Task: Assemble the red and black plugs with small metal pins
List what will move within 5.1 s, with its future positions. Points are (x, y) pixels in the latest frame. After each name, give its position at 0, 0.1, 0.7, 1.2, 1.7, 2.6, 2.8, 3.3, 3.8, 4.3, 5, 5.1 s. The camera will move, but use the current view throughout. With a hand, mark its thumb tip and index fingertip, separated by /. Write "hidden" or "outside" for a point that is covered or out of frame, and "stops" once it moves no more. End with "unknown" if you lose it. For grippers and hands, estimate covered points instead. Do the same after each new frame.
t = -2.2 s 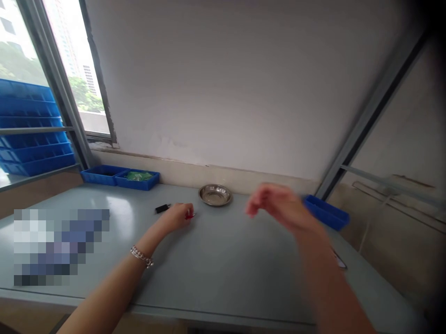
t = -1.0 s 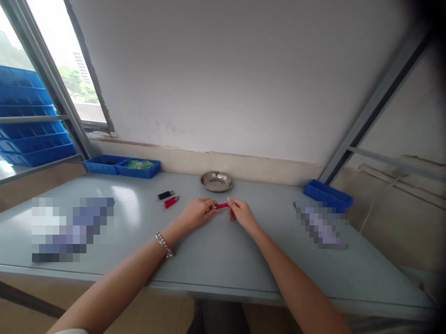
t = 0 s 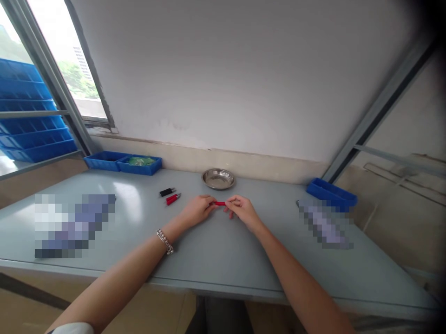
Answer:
red plug: (220, 204) (222, 204) (223, 205) (211, 200) (201, 198) (171, 184) (172, 186) (170, 187) (170, 190) (172, 190) (177, 191) (177, 192)
small metal pin: (227, 204) (229, 204) (229, 203) (233, 199) (244, 204) stops
left hand: (216, 206)/(217, 206) (217, 206)/(217, 206) (219, 205)/(217, 210) (208, 201)/(205, 208) (198, 198)/(195, 201) (168, 186)/(166, 187) (168, 188)/(166, 189) (164, 191)/(165, 190) (167, 192)/(165, 193) (173, 193)/(169, 193) (171, 194)/(173, 193) (171, 194)/(173, 193)
right hand: (226, 201)/(229, 204) (227, 199)/(230, 205) (229, 203)/(231, 203) (232, 203)/(232, 201) (246, 205)/(242, 207) stops

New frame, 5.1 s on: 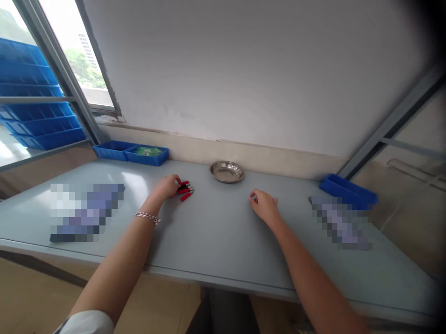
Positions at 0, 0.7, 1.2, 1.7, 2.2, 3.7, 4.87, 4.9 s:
red plug: (185, 197) (190, 185) (190, 188) (213, 189) (229, 202) (231, 195) stops
small metal pin: (192, 194) hidden hidden (214, 191) hidden (234, 199) stops
left hand: (179, 185)/(180, 184) (191, 194)/(191, 193) (187, 197)/(186, 194) (212, 194)/(214, 192) (227, 206)/(230, 205) (227, 199)/(228, 201) stops
right hand: (252, 199)/(251, 198) (253, 198)/(252, 197) (259, 199)/(256, 200) (243, 194)/(247, 197) (231, 198)/(236, 208) (232, 200)/(235, 199) stops

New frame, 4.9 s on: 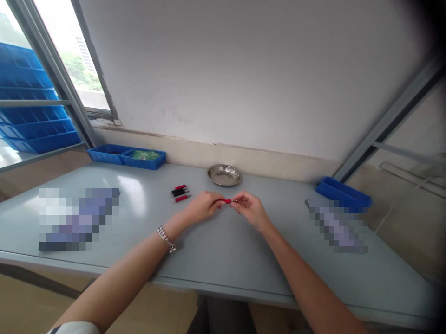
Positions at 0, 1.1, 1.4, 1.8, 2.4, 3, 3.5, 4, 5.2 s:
red plug: (227, 201) (179, 179) (179, 182) (180, 184) (181, 186) (181, 186) (181, 186) (182, 186) hidden
small metal pin: (233, 201) (249, 196) (250, 196) (255, 197) (256, 201) (257, 203) hidden hidden hidden
left hand: (223, 203)/(226, 207) (177, 180)/(178, 181) (176, 182)/(177, 184) (177, 183)/(177, 185) (178, 184)/(177, 185) (178, 186)/(177, 186) (179, 186)/(177, 186) (180, 186)/(179, 185) (189, 197)/(190, 195)
right hand: (232, 204)/(234, 203) (250, 198)/(247, 198) (251, 199)/(248, 198) (256, 199)/(252, 199) (254, 202)/(253, 204) stops

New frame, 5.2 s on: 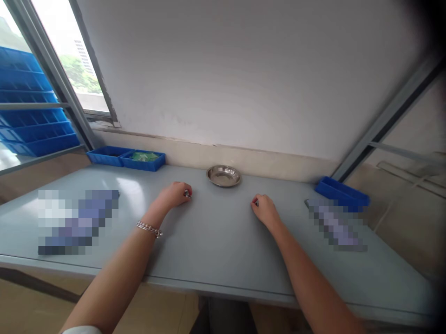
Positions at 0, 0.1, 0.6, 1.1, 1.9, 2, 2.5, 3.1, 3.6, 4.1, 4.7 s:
red plug: (187, 195) (188, 195) (189, 196) (190, 200) (222, 204) (222, 204) (225, 202) (226, 205) (227, 200) (215, 184) (184, 173)
small metal pin: hidden hidden hidden hidden hidden hidden hidden (233, 204) (234, 201) (245, 195) (257, 190)
left hand: (189, 198)/(190, 196) (189, 199)/(191, 197) (188, 200)/(190, 196) (187, 202)/(189, 200) (228, 208)/(232, 204) (228, 207)/(231, 203) (227, 205)/(226, 206) (227, 201)/(217, 213) (225, 198)/(221, 208) (212, 184)/(211, 194) (180, 175)/(180, 175)
right hand: (254, 203)/(253, 204) (254, 203)/(253, 203) (254, 203)/(254, 203) (254, 204)/(253, 204) (229, 203)/(228, 212) (229, 203)/(228, 211) (231, 202)/(233, 205) (231, 205)/(231, 207) (233, 201)/(234, 202) (244, 195)/(243, 196) (256, 191)/(255, 191)

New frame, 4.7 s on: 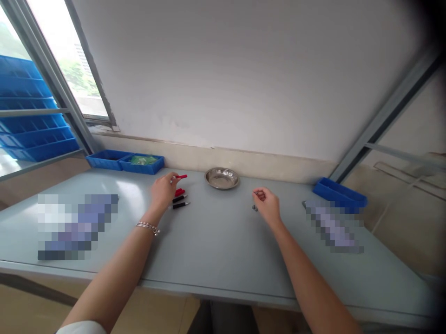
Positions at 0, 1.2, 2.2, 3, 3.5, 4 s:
red plug: (183, 176) (176, 189) hidden hidden hidden (176, 188)
black plug: (179, 205) (179, 205) (195, 194) (197, 193) (204, 195) (214, 197)
small metal pin: (255, 192) (251, 204) hidden hidden hidden hidden
small metal pin: (187, 203) (187, 203) (201, 192) (202, 190) (209, 193) (220, 195)
left hand: (178, 179)/(179, 178) (181, 190)/(179, 189) (193, 198)/(191, 198) (196, 197)/(193, 197) (203, 199)/(201, 199) (213, 201)/(212, 200)
right hand: (254, 194)/(253, 193) (249, 205)/(248, 205) (252, 206)/(250, 206) (251, 207)/(249, 207) (254, 208)/(250, 209) (247, 204)/(249, 200)

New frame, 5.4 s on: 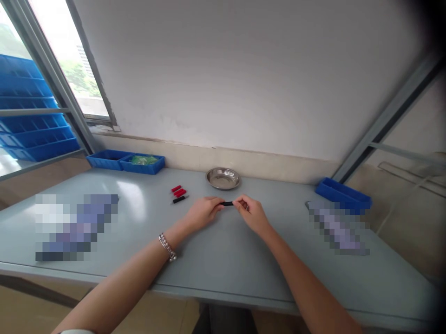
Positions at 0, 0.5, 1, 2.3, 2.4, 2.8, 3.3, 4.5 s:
black plug: (228, 203) (227, 203) (230, 204) (191, 173) (188, 173) (179, 181) (174, 187) hidden
black plug: (178, 199) (178, 199) (178, 199) (178, 199) (178, 199) (178, 199) (178, 199) (194, 194)
small metal pin: (234, 203) (233, 203) (236, 204) (250, 193) (251, 193) (251, 200) (251, 205) hidden
left hand: (224, 207)/(225, 205) (223, 206)/(225, 205) (225, 206)/(228, 204) (188, 177)/(188, 173) (184, 177)/(184, 173) (175, 181)/(176, 182) (172, 187)/(171, 189) (193, 198)/(190, 198)
right hand: (235, 202)/(235, 208) (233, 205)/(234, 203) (235, 203)/(237, 204) (249, 195)/(248, 194) (250, 195)/(249, 194) (250, 200)/(249, 202) (250, 205)/(249, 206) (247, 204)/(249, 203)

